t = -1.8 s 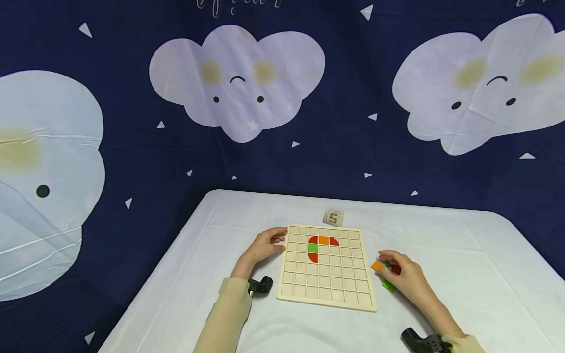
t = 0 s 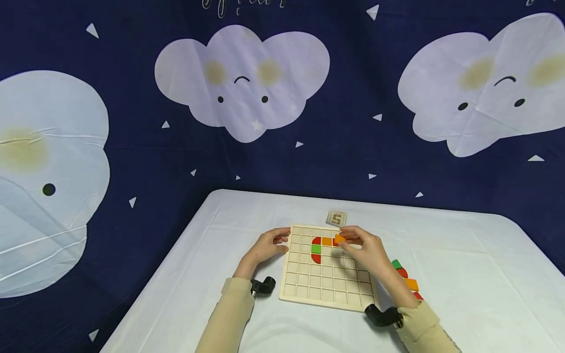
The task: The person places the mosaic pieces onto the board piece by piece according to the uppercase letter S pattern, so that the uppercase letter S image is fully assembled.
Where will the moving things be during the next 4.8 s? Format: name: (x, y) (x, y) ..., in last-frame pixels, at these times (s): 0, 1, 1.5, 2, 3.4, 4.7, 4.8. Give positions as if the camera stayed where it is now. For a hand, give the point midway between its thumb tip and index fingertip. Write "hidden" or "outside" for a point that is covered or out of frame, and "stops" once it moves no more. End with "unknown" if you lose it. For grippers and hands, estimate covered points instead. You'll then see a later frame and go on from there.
orange square tile: (339, 239) (327, 258) stops
dark green quarter-circle tile: (396, 265) (396, 265) (396, 265) hidden (388, 261) (384, 260) (384, 259)
right hand: (341, 237) (326, 257) (327, 251) (353, 231) (392, 259) (385, 257) (385, 256)

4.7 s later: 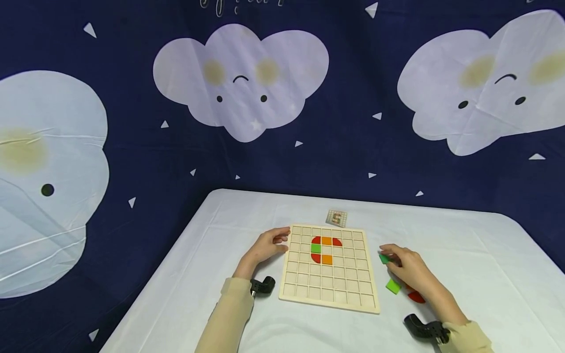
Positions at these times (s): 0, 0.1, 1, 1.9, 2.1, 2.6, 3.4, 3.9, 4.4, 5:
dark green quarter-circle tile: (384, 259) (383, 258) (379, 237) (338, 251) (338, 257) stops
light green square tile: (393, 286) (393, 286) (393, 286) (393, 286) (393, 286) (393, 286) (393, 286) (392, 285) (393, 286) (364, 254)
right hand: (385, 256) (384, 256) (378, 234) (336, 249) (335, 255) (334, 255) (395, 258) (393, 280) (394, 284) (366, 253)

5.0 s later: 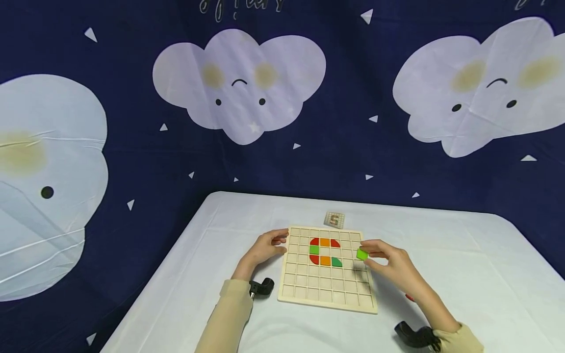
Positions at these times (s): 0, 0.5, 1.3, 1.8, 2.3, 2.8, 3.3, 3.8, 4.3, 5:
light green square tile: (362, 254) (337, 261) (337, 271) stops
red quarter-circle tile: (395, 263) (395, 263) (395, 263) (395, 263) (395, 263) (395, 263) (390, 263) (389, 263) (384, 256) (343, 275)
right hand: (364, 254) (338, 259) (336, 270) (336, 270) (362, 244) (403, 255) (393, 259) (387, 262) (382, 254) (340, 273)

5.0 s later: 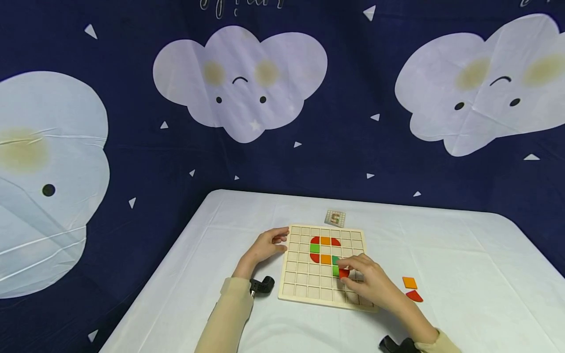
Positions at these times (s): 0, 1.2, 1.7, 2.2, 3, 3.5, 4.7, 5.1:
orange square tile: (410, 282) (410, 282) (410, 282) (410, 282) (409, 279) (413, 262) (330, 268) (326, 280)
right hand: (340, 272) (334, 281) (361, 258) (412, 269) (413, 277) (417, 264) (333, 267) (327, 278)

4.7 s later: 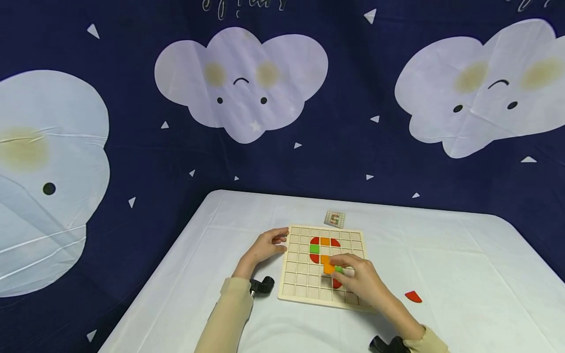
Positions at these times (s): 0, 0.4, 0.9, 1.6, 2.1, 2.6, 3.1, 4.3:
orange square tile: (329, 269) (326, 280) stops
red quarter-circle tile: (413, 296) (413, 296) (413, 296) (413, 296) (413, 296) (414, 296) (413, 290) (324, 260)
right hand: (332, 267) (327, 279) (328, 276) (405, 269) (413, 288) (412, 292) (415, 287) (321, 260)

